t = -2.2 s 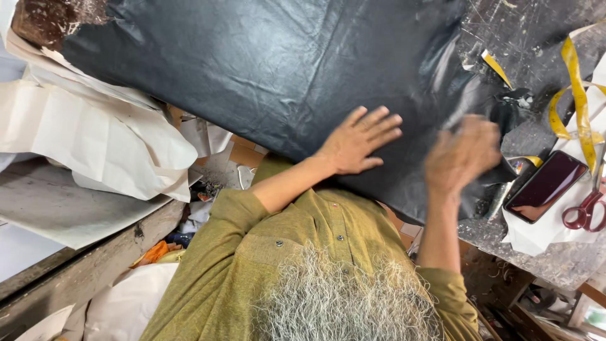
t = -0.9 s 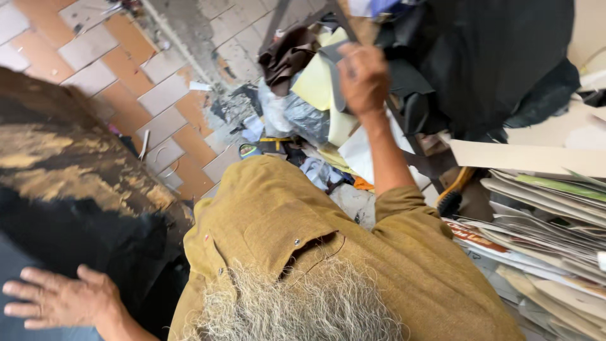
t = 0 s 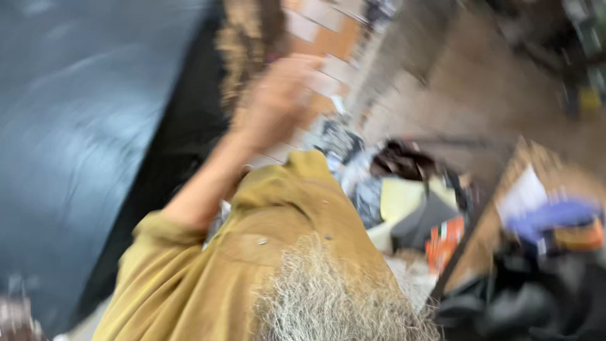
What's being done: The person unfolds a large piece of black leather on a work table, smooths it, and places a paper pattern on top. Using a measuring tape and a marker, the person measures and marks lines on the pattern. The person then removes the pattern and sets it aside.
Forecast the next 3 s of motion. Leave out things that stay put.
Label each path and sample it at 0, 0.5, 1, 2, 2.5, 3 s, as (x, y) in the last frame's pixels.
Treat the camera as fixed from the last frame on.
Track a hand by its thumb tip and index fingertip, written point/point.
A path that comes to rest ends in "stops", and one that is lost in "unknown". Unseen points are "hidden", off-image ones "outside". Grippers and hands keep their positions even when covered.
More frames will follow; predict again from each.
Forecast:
black leather hide: (530, 308) (179, 152) (11, 133) (39, 117) (41, 82) outside
left hand: (302, 120)/(313, 91) (175, 128)/(161, 116) (20, 139)/outside (104, 129)/(95, 122) (46, 135)/(49, 126) outside
right hand: (492, 237)/(509, 219) (316, 156)/(324, 137) (92, 56)/(46, 36) (179, 67)/(176, 60) unknown

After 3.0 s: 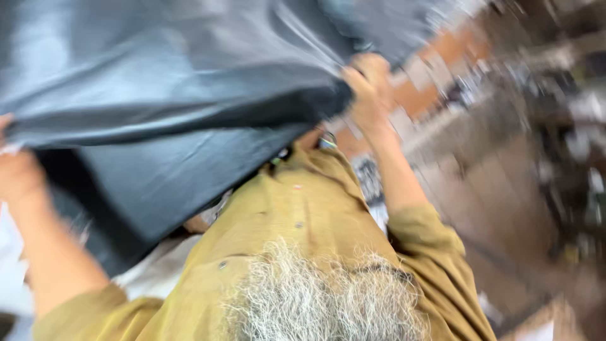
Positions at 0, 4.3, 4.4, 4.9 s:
black leather hide: (180, 66) outside outside hidden
wrinkled black leather hide: hidden (415, 206) (426, 205) (361, 144)
left hand: (27, 151)/(38, 137) (393, 216)/(397, 210) (403, 223)/(406, 213) (325, 183)/(346, 123)
right hand: (349, 84)/(345, 73) outside outside (406, 151)/(401, 122)

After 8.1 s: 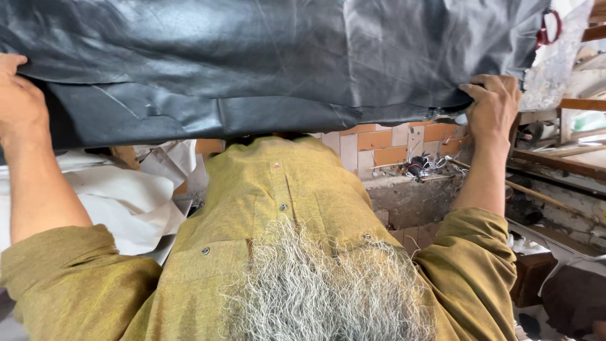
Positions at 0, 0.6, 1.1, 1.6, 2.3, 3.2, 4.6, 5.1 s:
wrinkled black leather hide: (284, 52) (265, 50) (253, 18) (257, 18) (295, 30) (240, 7) (404, 154) hidden
left hand: (13, 65)/(24, 50) (78, 97)/(81, 84) outside outside (190, 65)/(161, 31) (211, 101)/(170, 54) (282, 124)/(290, 131) (285, 12)/outside
right hand: (477, 95)/(462, 92) (428, 103)/(437, 74) outside outside (375, 97)/(400, 64) (323, 82)/(322, 82) (411, 227)/(424, 222) outside

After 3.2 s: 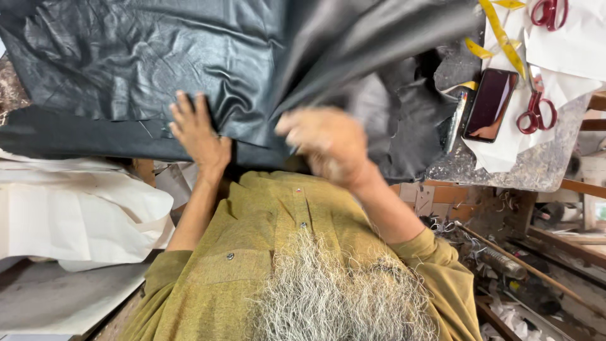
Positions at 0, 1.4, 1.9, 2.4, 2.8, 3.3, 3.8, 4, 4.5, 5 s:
wrinkled black leather hide: (256, 66) (388, 209) hidden hidden hidden hidden hidden hidden hidden hidden
red-handled scissors: (537, 104) (537, 104) (537, 104) (537, 104) (537, 104) (537, 104) (537, 104) (537, 104) (547, 96) (578, 156)
left hand: (225, 133)/(199, 92) (277, 163)/(284, 170) (300, 71)/(315, 33) (235, 20)/outside (171, 57)/(135, 12) (149, 38)/outside (300, 79)/(266, 45) (331, 82)/(304, 48) (346, 83)/(324, 49) (401, 105)/(422, 78)
right hand: (302, 136)/(299, 136) (393, 283)/(408, 281) outside (347, 232)/(371, 232) (292, 80)/(312, 48) (353, 72)/(387, 54) (406, 122)/(416, 106) (501, 137)/(510, 128) (514, 103)/(530, 96) (526, 171)/(538, 177)

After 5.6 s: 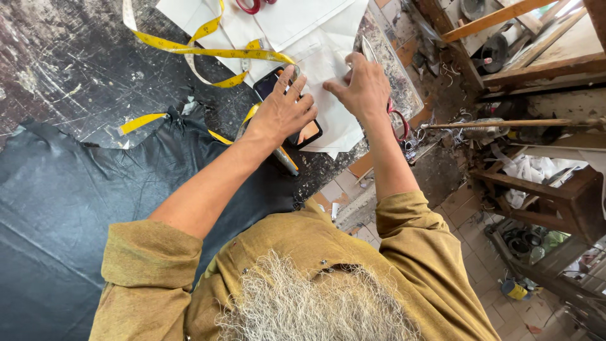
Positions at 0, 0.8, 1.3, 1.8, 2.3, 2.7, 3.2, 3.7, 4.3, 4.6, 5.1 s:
pointed white paper pattern: (333, 118) (336, 118) (329, 142) (345, 147) (270, 225) (109, 200) (107, 210) (13, 247) (75, 241) (61, 233) (52, 271)
wide white paper pattern: (327, 81) (329, 90) (338, 102) (344, 101) (274, 164) (99, 156) (92, 178) (30, 183) (99, 216) (100, 187) (116, 193)
black smartphone: (289, 109) (279, 114) (273, 118) (265, 117) (244, 119) (222, 121) stops
left hand: (301, 115)/(310, 105) (279, 119)/(292, 105) (260, 134)/(280, 107) (266, 142)/(265, 100) (223, 96)/(199, 68) (7, 205)/outside (150, 242)/(124, 222) (93, 307)/(81, 295) (14, 207)/outside (29, 207)/outside (22, 249)/outside
right hand: (327, 89)/(348, 64) (334, 90)/(337, 76) (347, 76)/(344, 54) (367, 62)/(366, 42) (327, 119)/(306, 107) (214, 72)/(210, 81) (172, 204)/(176, 205) (57, 193)/(53, 191) (178, 214)/(169, 195) (160, 211)/(161, 201) (169, 182)/(170, 173)

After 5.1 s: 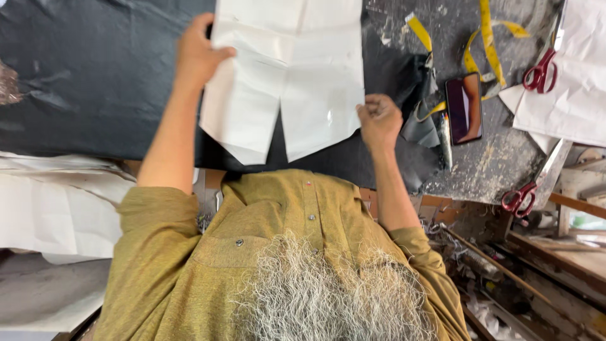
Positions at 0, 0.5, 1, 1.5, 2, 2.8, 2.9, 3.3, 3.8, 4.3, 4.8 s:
pointed white paper pattern: (248, 81) (237, 92) (250, 90) (249, 88) (253, 95) (249, 67) stops
wide white paper pattern: (324, 76) (333, 83) (330, 82) (333, 80) (333, 86) (328, 58) stops
yellow measuring tape: (490, 52) (490, 52) (490, 52) (490, 52) (490, 52) (501, 63) (496, 57) outside outside outside outside
left hand: (241, 46)/(219, 5) (222, 53)/(195, 23) (233, 57)/(206, 24) (288, 72)/(286, 35) (290, 76)/(285, 40) (289, 84)/(281, 44) (289, 83)/(280, 43) (290, 81)/(284, 38) (291, 85)/(282, 47) (297, 83)/(262, 49) (295, 82)/(257, 45)
right hand: (358, 105)/(363, 100) (365, 123)/(370, 115) (362, 117)/(371, 107) (297, 106)/(301, 70) (298, 107)/(300, 73) (430, 39)/(448, 30) (426, 46)/(442, 43) outside unknown

